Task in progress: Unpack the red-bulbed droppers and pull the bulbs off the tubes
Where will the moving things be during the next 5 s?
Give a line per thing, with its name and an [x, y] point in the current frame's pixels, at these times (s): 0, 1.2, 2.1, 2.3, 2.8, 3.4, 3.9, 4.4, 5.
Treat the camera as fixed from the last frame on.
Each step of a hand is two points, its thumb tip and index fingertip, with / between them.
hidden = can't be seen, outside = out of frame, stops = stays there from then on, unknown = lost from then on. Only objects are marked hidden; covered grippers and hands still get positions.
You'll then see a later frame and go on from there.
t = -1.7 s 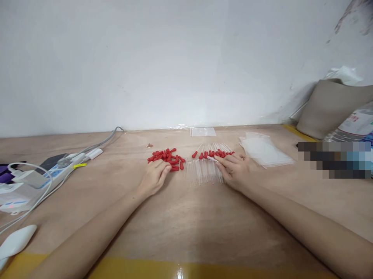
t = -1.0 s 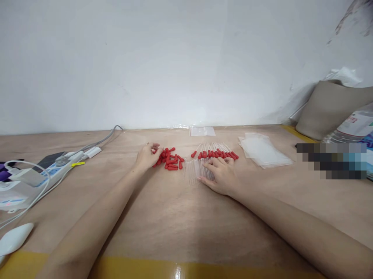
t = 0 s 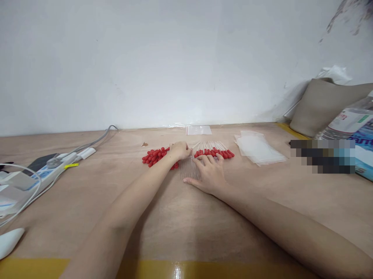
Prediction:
red-bulbed clear dropper: [194, 147] [192, 183] [207, 167] hidden hidden hidden hidden hidden hidden
red-bulbed clear dropper: [199, 150] [199, 150] [199, 150] [199, 150] [199, 150] [188, 159] [191, 175] [192, 183] [205, 165]
left hand: [192, 149]/[188, 152] [190, 183]/[189, 182] [164, 150]/[167, 148] [172, 151]/[172, 150] [193, 152]/[188, 155] [183, 164]/[179, 165] [187, 178]/[187, 172] [188, 184]/[187, 185] [165, 160]/[168, 162]
right hand: [185, 178]/[193, 159] [197, 184]/[197, 183] [209, 163]/[206, 162] [204, 167]/[204, 166] [202, 177]/[201, 169] [208, 167]/[212, 152] [199, 176]/[197, 175] [199, 183]/[197, 182] [209, 165]/[201, 159]

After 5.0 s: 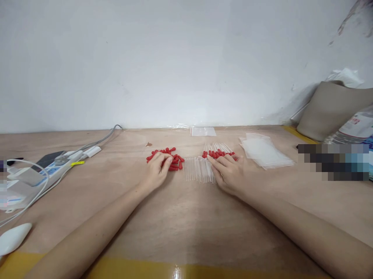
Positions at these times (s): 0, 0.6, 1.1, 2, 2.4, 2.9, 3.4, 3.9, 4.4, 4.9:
red-bulbed clear dropper: [204, 151] [204, 151] [204, 151] [206, 153] [207, 150] [192, 157] [192, 179] [194, 186] [195, 185] [203, 164]
left hand: [170, 160]/[173, 162] [156, 151]/[154, 151] [147, 147]/[150, 149] [208, 154]/[203, 155] [206, 148]/[203, 153] [184, 162]/[186, 160] [189, 181]/[191, 179] [190, 187]/[190, 189] [183, 183]/[181, 191] [155, 146]/[156, 143]
right hand: [215, 167]/[207, 160] [202, 178]/[202, 169] [202, 181]/[203, 169] [204, 188]/[205, 164] [204, 181]/[208, 160] [208, 172]/[213, 156] [199, 180]/[197, 178] [199, 188]/[201, 189] [204, 184]/[199, 183] [203, 165]/[203, 165]

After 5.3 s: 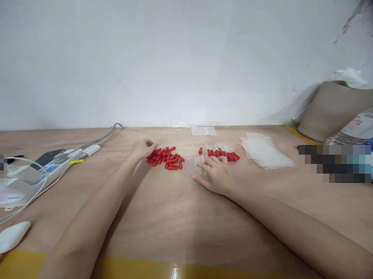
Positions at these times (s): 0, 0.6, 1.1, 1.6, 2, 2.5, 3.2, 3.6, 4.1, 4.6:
red-bulbed clear dropper: [201, 148] [201, 148] [195, 143] [190, 177] [191, 182] [195, 184] [193, 165] hidden hidden hidden
left hand: [158, 145]/[154, 147] [197, 149]/[194, 149] [188, 150]/[185, 151] [184, 179]/[184, 177] [188, 183]/[186, 183] [179, 182]/[176, 187] [166, 154]/[165, 155] [164, 157]/[163, 158] [173, 149]/[170, 151] [216, 152]/[206, 154]
right hand: [195, 176]/[198, 167] [199, 176]/[200, 173] [205, 167]/[210, 152] [197, 179]/[195, 177] [195, 183]/[197, 185] [204, 184]/[198, 183] [195, 166]/[195, 167] [184, 179]/[192, 173] [199, 181]/[201, 177] [202, 182]/[203, 184]

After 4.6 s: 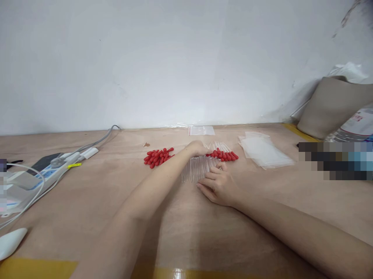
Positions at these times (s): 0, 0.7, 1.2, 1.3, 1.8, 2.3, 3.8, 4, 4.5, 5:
red-bulbed clear dropper: [207, 152] [187, 170] [190, 185] [190, 185] [198, 182] [198, 166] hidden hidden hidden hidden
red-bulbed clear dropper: hidden hidden hidden hidden hidden hidden [218, 149] [217, 149] [210, 139] [183, 168]
left hand: [214, 153]/[204, 154] [179, 171]/[177, 171] [188, 186]/[189, 181] [187, 186]/[187, 184] [172, 182]/[171, 190] [156, 159]/[157, 154] [162, 166]/[160, 156] [165, 168]/[166, 162] [171, 168]/[173, 166] [181, 169]/[186, 167]
right hand: [200, 184]/[201, 185] [200, 176]/[201, 163] [194, 184]/[194, 184] [194, 186]/[196, 186] [207, 182]/[200, 180] [201, 165]/[199, 167] [219, 150]/[219, 152] [217, 150]/[220, 154] [216, 146]/[214, 147] [188, 181]/[186, 176]

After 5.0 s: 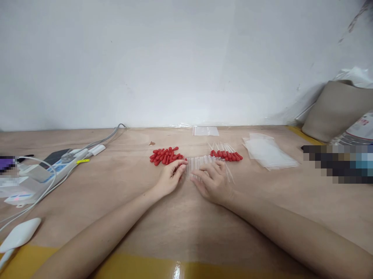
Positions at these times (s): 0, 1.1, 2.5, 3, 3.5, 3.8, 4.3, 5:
red-bulbed clear dropper: [189, 166] [191, 187] [214, 165] hidden hidden hidden hidden hidden
red-bulbed clear dropper: hidden [212, 149] [212, 149] [212, 152] [205, 141] [192, 162] [197, 179] [198, 188]
left hand: [187, 167]/[191, 165] [185, 187]/[183, 194] [183, 149]/[181, 151] [216, 149]/[208, 151] [207, 143]/[204, 148] [186, 166]/[185, 166] [192, 179]/[193, 178] [194, 186]/[192, 192]
right hand: [194, 179]/[192, 174] [200, 188]/[193, 187] [218, 163]/[215, 162] [208, 176]/[209, 166] [212, 172]/[212, 162] [213, 169]/[215, 156] [203, 180]/[200, 175] [203, 189]/[203, 188]

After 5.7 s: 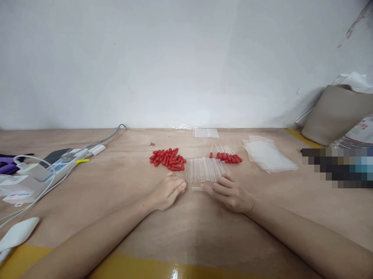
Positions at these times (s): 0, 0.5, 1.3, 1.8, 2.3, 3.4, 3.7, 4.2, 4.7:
red-bulbed clear dropper: [200, 189] [208, 164] hidden hidden hidden hidden hidden hidden hidden
red-bulbed clear dropper: [212, 151] [212, 151] [212, 151] [213, 152] [184, 157] [194, 190] [199, 188] [198, 165] hidden
left hand: [184, 183]/[182, 193] [167, 150]/[169, 145] [187, 151]/[186, 152] [214, 156]/[209, 156] [183, 163]/[181, 164] [189, 191]/[187, 192] [182, 187]/[180, 192] [156, 148]/[155, 145] [152, 147]/[153, 150]
right hand: [213, 191]/[200, 189] [209, 165]/[205, 164] [195, 175]/[199, 174] [199, 192]/[202, 169] [200, 176]/[206, 164] [200, 191]/[198, 190] [208, 188]/[199, 185] [201, 162]/[198, 163] [186, 176]/[193, 171]

